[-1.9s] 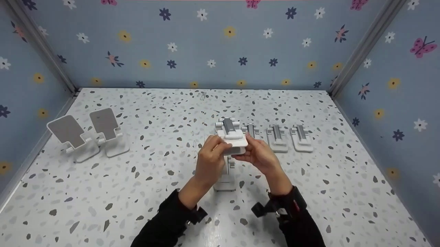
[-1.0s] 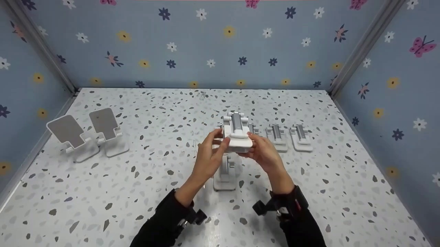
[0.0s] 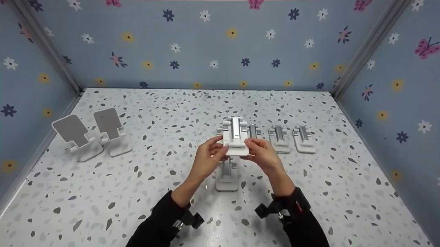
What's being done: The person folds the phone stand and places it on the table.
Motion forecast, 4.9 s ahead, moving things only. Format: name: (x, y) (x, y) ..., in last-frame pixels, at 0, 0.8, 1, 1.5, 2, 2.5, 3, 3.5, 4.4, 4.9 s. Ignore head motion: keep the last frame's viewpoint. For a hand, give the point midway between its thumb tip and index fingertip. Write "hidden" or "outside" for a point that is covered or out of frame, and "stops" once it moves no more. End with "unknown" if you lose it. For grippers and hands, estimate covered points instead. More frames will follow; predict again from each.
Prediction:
white folding phone stand: (235, 137) (250, 157) (251, 164) (254, 168) (255, 169) (254, 177) stops
white folding phone stand: (113, 132) (113, 132) (112, 130) (113, 131) (118, 130) (143, 121) (186, 125) (214, 134) (228, 139) (228, 140)
left hand: (220, 138) (112, 119) (98, 119) (95, 118) (104, 118) (130, 110) (174, 114) (203, 124) (220, 133) (218, 133)
right hand: (239, 139) (257, 161) (258, 166) (258, 172) (260, 173) (265, 171) (245, 157) (226, 152) (223, 154) (223, 154)

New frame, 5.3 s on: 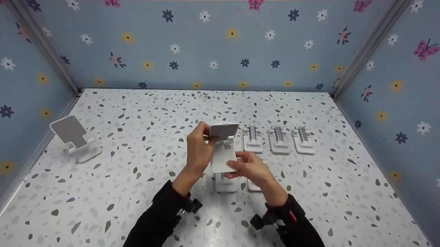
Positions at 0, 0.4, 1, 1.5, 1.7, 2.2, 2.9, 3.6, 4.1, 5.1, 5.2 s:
white folding phone stand: (223, 146) (224, 145) (226, 145) (233, 144) (236, 142) (236, 142) (244, 138) (241, 141) (239, 145) (286, 164) (287, 167)
left hand: (212, 131) (213, 125) (215, 124) (224, 139) (224, 144) (222, 148) (230, 145) (224, 144) (203, 140) (53, 122) (53, 125)
right hand: (221, 158) (222, 157) (224, 156) (230, 150) (234, 149) (237, 142) (246, 139) (243, 140) (245, 143) (293, 160) (294, 162)

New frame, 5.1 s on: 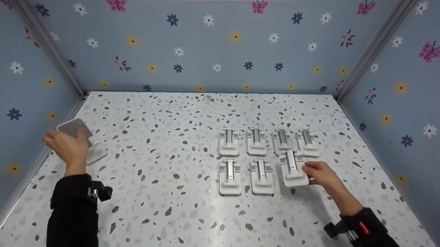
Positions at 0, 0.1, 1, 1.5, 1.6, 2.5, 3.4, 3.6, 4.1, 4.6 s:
white folding phone stand: (293, 168) (294, 171) (289, 177) (290, 178) (296, 175) stops
white folding phone stand: (82, 139) (83, 140) (82, 141) (94, 133) (100, 128) (195, 125) (237, 143) (237, 142) (234, 143) (231, 146)
left hand: (60, 125) (60, 128) (66, 136) (83, 127) (89, 122) (182, 117) (224, 136) (227, 136) (225, 139) (219, 135)
right hand: (297, 162) (298, 165) (294, 173) (296, 174) (296, 174) (250, 151) (235, 155) (236, 154) (235, 155) (232, 158)

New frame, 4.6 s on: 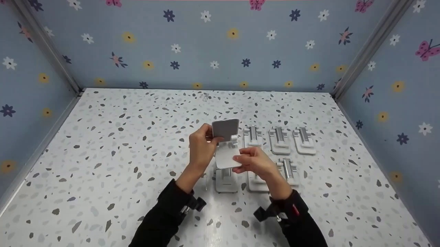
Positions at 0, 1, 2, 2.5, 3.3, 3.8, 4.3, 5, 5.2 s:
white folding phone stand: (226, 143) (227, 143) (235, 142) (237, 139) (243, 139) (245, 137) (244, 139) (261, 139) (278, 142)
left hand: (215, 132) (215, 120) (223, 136) (223, 144) (233, 145) (228, 138) (229, 142) (231, 141) (225, 141)
right hand: (229, 155) (231, 154) (237, 149) (238, 145) (246, 138) (249, 137) (247, 137) (265, 136) (282, 138)

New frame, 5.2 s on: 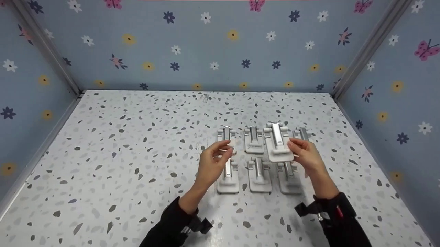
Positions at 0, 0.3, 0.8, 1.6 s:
white folding phone stand: (278, 142) (298, 152) (313, 170) (315, 178)
left hand: (226, 142) (211, 140) (172, 127) (159, 122)
right hand: (282, 138) (303, 147) (317, 165) (320, 174)

